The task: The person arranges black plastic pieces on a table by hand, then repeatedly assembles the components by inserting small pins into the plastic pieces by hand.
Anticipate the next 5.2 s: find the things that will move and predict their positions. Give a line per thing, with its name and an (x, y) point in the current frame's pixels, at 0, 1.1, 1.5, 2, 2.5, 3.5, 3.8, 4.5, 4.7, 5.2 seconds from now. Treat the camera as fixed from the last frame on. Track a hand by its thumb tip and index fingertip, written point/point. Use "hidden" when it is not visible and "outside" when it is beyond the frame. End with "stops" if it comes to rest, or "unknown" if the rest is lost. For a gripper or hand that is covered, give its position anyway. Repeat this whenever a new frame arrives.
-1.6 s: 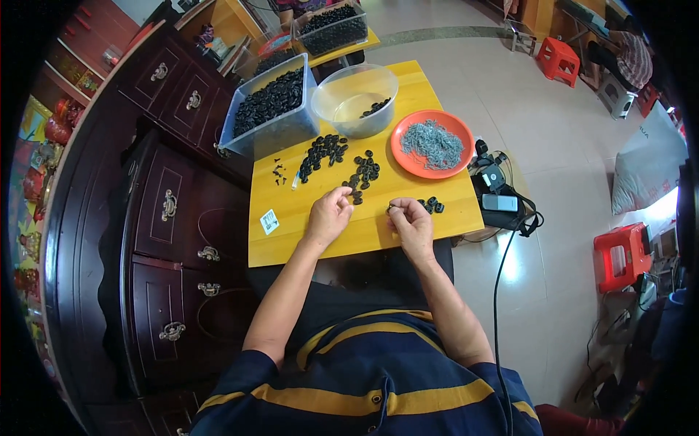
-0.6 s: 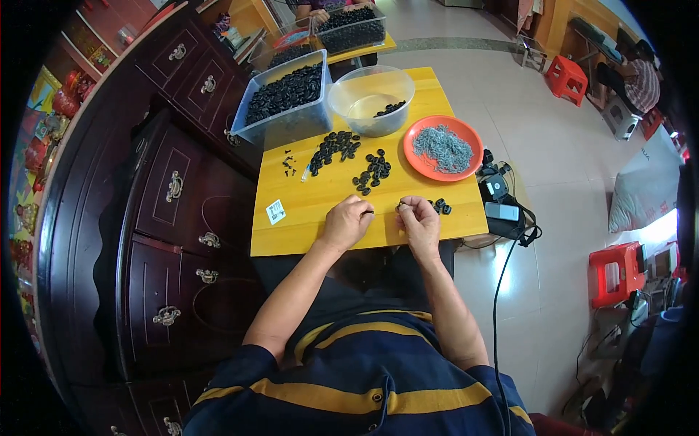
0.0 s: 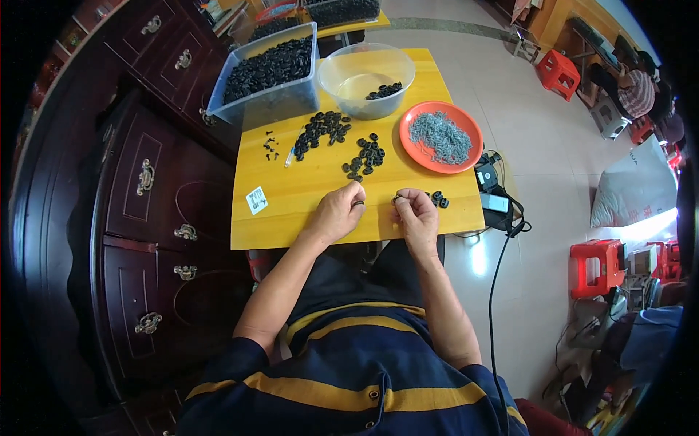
black oval plastic shell: (358, 203) (382, 205) (380, 205) (375, 203) (374, 201) (374, 203) (377, 205) (378, 205) stops
left hand: (363, 207)/(359, 200) (378, 207)/(386, 199) (378, 206)/(382, 200) (376, 209)/(378, 198) (377, 209)/(376, 194) (378, 212)/(377, 196) (379, 213)/(379, 198) (381, 211)/(380, 197) (382, 212)/(382, 198) (384, 214)/(386, 195)
right hand: (400, 198)/(399, 195) (397, 199)/(395, 195) (396, 199)/(394, 195) (396, 201)/(394, 197) (389, 207)/(387, 203) stops

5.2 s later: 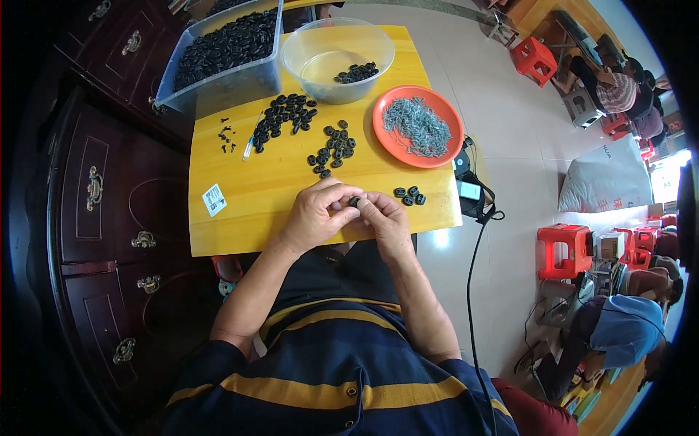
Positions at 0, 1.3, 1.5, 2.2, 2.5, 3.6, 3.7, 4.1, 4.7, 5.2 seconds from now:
black oval plastic shell: (354, 202) (362, 203) (360, 201) (360, 201) (363, 205) (426, 204) (426, 203) (428, 196) stops
left hand: (356, 213)/(359, 193) (363, 210)/(366, 192) (361, 209)/(366, 190) (359, 208)/(365, 193) (361, 211)/(367, 197) (323, 197)/(324, 181) (318, 190)/(319, 175) (321, 168)/(320, 161) (313, 163)/(314, 156) (316, 167)/(312, 167)
right hand: (362, 201)/(355, 199) (374, 197)/(367, 202) (373, 198)/(366, 201) (372, 198)/(364, 203) (374, 200)/(367, 206) (434, 203)/(433, 205) (435, 201)/(435, 203) (432, 196)/(436, 191) (369, 208)/(371, 203) (361, 207)/(364, 204)

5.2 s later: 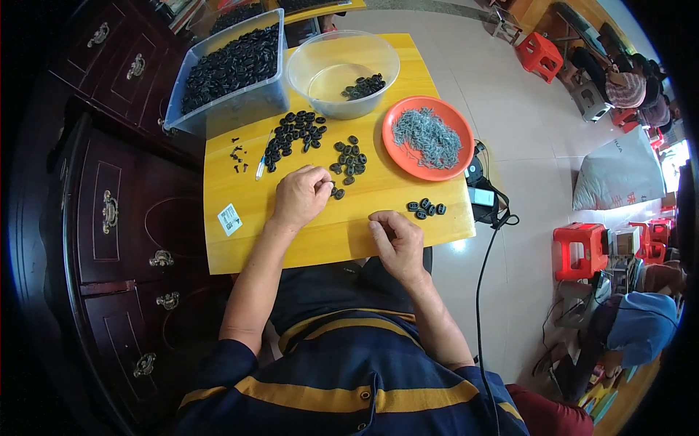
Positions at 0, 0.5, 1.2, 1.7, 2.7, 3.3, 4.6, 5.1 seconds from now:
black oval plastic piece: (331, 183) (324, 178) (315, 172) stops
black plastic insert: hidden hidden (351, 195) (355, 202) (363, 216) (363, 215) (372, 214) (376, 211)
small metal pin: hidden hidden hidden hidden hidden (415, 151) (367, 212) hidden
left hand: (329, 184)/(325, 184) (349, 182)/(347, 182) (348, 197)/(348, 200) (361, 209)/(363, 207) (408, 154)/(404, 153) (409, 151)/(407, 148) (366, 211)/(367, 202) (336, 206)/(341, 187)
right hand: (375, 222)/(377, 219) (377, 224)/(377, 220) (367, 211)/(370, 206) (373, 206)/(366, 207) (365, 220)/(365, 215) (365, 219)/(365, 214) (373, 216)/(371, 211) (378, 213)/(376, 208)

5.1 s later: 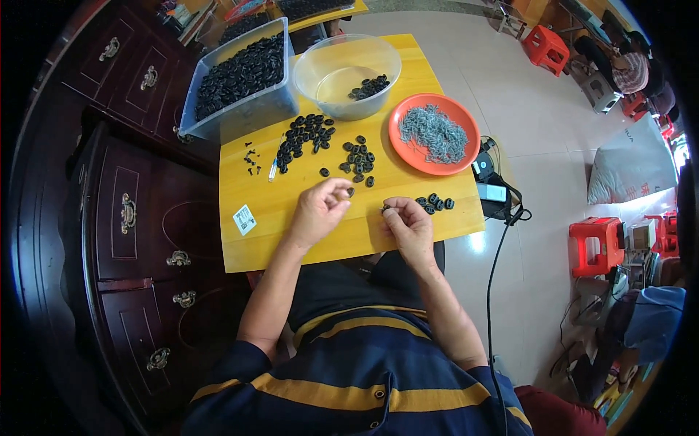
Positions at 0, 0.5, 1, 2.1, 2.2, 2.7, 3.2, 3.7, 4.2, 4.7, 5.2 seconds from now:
black oval plastic shell: (351, 192) (347, 194) (350, 195) (384, 239) (380, 228) (378, 218) (378, 219) (374, 219) (372, 221) (376, 220) (372, 224)
left hand: (346, 205)/(350, 186) (342, 196)/(343, 182) (351, 203)/(351, 191) (380, 239)/(383, 226) (373, 230)/(380, 215) (376, 225)/(375, 208) (377, 228)/(378, 210) (375, 227)/(377, 210) (374, 227)/(374, 209) (371, 225)/(375, 211) (370, 229)/(379, 219)
right hand: (387, 210)/(385, 205) (388, 210)/(386, 204) (390, 206)/(390, 199) (396, 206)/(396, 198) (400, 208)/(399, 199) (393, 219)/(392, 211) (389, 224)/(386, 216) (387, 225)/(384, 217) (388, 224)/(386, 217) (396, 220)/(395, 212) (400, 219)/(400, 211)

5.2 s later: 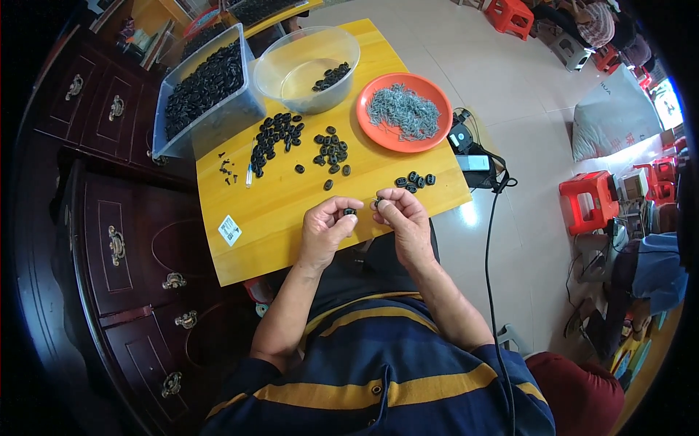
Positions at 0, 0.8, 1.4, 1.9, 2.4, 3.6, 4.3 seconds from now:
black oval plastic shell: (349, 211) (343, 205) (351, 202) (356, 205) (360, 206) (361, 211) (370, 207)
left hand: (354, 218)/(361, 206) (344, 206)/(344, 198) (352, 205)/(351, 196) (354, 212)/(356, 197) (356, 214)/(363, 196) (356, 218)/(366, 204) (370, 217)/(373, 194)
right hand: (383, 202)/(381, 195) (374, 208)/(372, 200) (368, 207)/(365, 200) (370, 208)/(366, 202) (369, 210)/(365, 202) (370, 208)/(363, 211) (380, 204)/(371, 205)

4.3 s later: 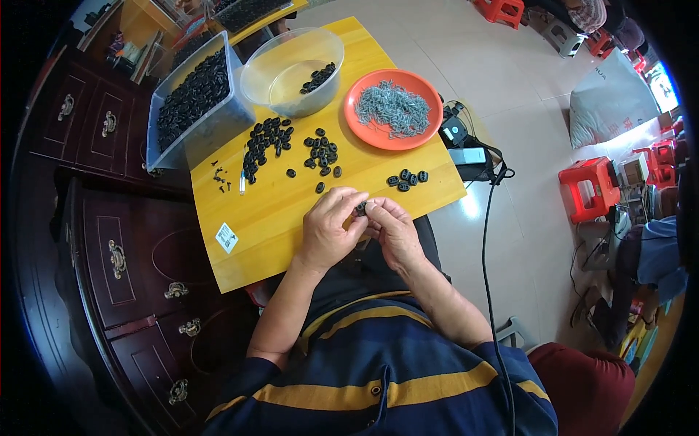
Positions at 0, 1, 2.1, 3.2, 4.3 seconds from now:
black oval plastic shell: (362, 208) (377, 208) (381, 174) (387, 171) (387, 171)
black oval plastic piece: (291, 173) (291, 173) (291, 173) hidden (309, 171)
left hand: (363, 218)/(364, 195) (377, 216)/(380, 198) (376, 182)/(376, 167) (314, 180)/(314, 170) (308, 178)/(309, 169)
right hand: (372, 204)/(364, 206) (386, 204)/(378, 209) (383, 213)/(374, 220) (351, 212)/(348, 212) (349, 206)/(347, 207)

